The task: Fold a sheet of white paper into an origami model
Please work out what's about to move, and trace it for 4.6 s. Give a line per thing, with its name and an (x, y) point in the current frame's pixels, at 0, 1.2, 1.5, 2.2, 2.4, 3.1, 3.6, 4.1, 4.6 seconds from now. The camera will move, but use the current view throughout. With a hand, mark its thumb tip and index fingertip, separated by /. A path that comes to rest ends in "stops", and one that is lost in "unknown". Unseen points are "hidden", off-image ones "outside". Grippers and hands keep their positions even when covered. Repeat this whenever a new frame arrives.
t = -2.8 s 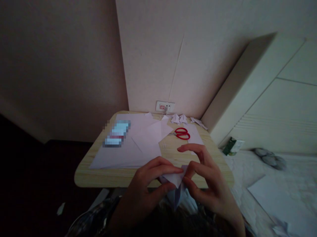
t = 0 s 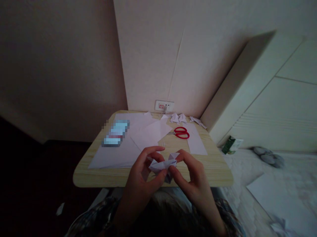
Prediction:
white folded origami model: (165, 165) (164, 160) (163, 161) (165, 162) (166, 163) (166, 162) (164, 166) (161, 159) (160, 151)
left hand: (167, 168)/(163, 151) (165, 161)/(159, 160) (165, 162)/(158, 162) (168, 163)/(161, 166) (168, 164)/(161, 167) (169, 164)/(162, 165) (169, 170)/(166, 166) (162, 162)/(155, 146) (163, 157)/(150, 144)
right hand: (169, 165)/(173, 172) (169, 161)/(173, 167) (168, 162)/(172, 167) (167, 164)/(173, 170) (168, 163)/(174, 171) (168, 162)/(175, 166) (170, 161)/(174, 165) (169, 161)/(174, 165) (163, 159)/(163, 156)

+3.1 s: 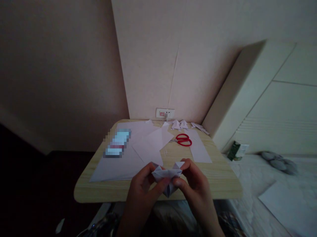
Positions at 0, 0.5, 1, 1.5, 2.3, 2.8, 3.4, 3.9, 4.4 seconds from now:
white folded origami model: (168, 174) (167, 179) (163, 170) (162, 162) (164, 167) (162, 163) (162, 164) (162, 164) (167, 161)
left hand: (171, 176)/(164, 177) (171, 182)/(168, 178) (164, 174)/(156, 157) (165, 169)/(152, 154) (164, 170)/(154, 164) (164, 169)/(152, 157) (164, 170)/(151, 156) (166, 171)/(150, 152) (167, 172)/(151, 152)
right hand: (170, 175)/(178, 178) (172, 172)/(176, 177) (171, 173)/(176, 176) (165, 171)/(165, 167) (164, 179)/(169, 177) (161, 176)/(169, 177) (172, 170)/(177, 174) (173, 169)/(179, 176) (176, 166)/(181, 173)

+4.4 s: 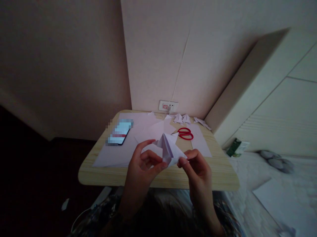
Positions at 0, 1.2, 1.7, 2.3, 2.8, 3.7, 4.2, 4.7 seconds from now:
white folded origami model: (170, 151) (170, 152) (171, 152) (174, 153) (177, 152) (170, 155) stops
left hand: (169, 161)/(154, 142) (167, 160)/(160, 155) (168, 161)/(162, 156) (167, 160)/(163, 157) (165, 160)/(163, 166) (165, 160)/(163, 165) (167, 160)/(164, 166) (164, 159)/(167, 162)
right hand: (179, 156)/(183, 163) (172, 161)/(176, 171) (178, 160)/(176, 171) (169, 162)/(173, 169) (173, 160)/(175, 168) (167, 163)/(173, 173) (167, 163)/(174, 174) (169, 162)/(174, 171)

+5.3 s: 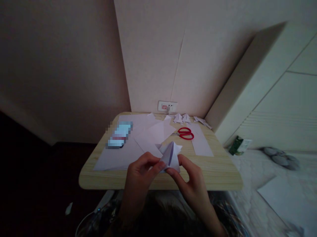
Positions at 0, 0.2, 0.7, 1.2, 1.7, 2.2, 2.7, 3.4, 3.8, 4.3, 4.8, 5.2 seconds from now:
white folded origami model: (170, 157) (170, 157) (166, 160) (168, 157) (168, 156) (169, 156) (168, 152) (169, 153) (169, 154) (171, 153) (172, 155) (175, 152)
left hand: (165, 162)/(164, 168) (164, 160)/(163, 165) (171, 164)/(166, 160) (170, 163)/(165, 157) (169, 165)/(165, 157) (168, 163)/(166, 157) (166, 163)/(164, 158) (169, 164)/(169, 166) (168, 166)/(165, 172) (168, 166)/(166, 173) (167, 168)/(166, 176) (165, 165)/(166, 172)
right hand: (167, 165)/(173, 175) (167, 166)/(173, 175) (162, 171)/(168, 175) (166, 166)/(171, 171) (168, 166)/(172, 170) (169, 165)/(173, 170) (167, 164)/(171, 161) (170, 162)/(174, 168) (169, 164)/(173, 170) (172, 163)/(175, 168) (171, 164)/(174, 169) (174, 162)/(176, 167)

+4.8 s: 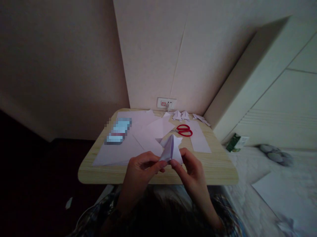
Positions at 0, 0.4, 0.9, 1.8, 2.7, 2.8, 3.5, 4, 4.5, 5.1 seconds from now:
left hand: (166, 163)/(165, 171) (164, 160)/(165, 167) (165, 160)/(160, 166) (166, 159)/(164, 162) (165, 162)/(158, 165) (166, 161)/(158, 164) (168, 163)/(163, 158) stops
right hand: (169, 159)/(172, 164) (172, 157)/(175, 162) (168, 160)/(172, 166) (169, 159)/(169, 165) (170, 160)/(171, 167) (170, 160)/(171, 167) (177, 156)/(179, 165) (176, 156)/(178, 167) stops

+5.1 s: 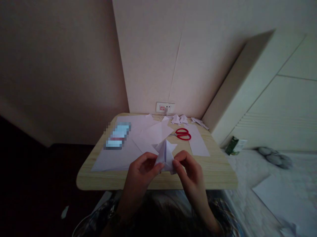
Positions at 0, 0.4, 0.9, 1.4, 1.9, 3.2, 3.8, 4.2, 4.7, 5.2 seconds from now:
left hand: (165, 163)/(160, 163) (166, 163)/(159, 163) (165, 164)/(159, 163) (167, 165)/(160, 163) (167, 162)/(161, 162) (165, 161)/(165, 166) (165, 163)/(163, 165) (161, 158)/(158, 163) (162, 162)/(156, 167) (163, 163)/(156, 166)
right hand: (173, 159)/(174, 169) (172, 158)/(173, 168) (172, 158)/(175, 169) (174, 159)/(173, 168) (163, 163)/(167, 170) (164, 163)/(165, 168) (162, 169)/(167, 175) (163, 166)/(167, 173) stops

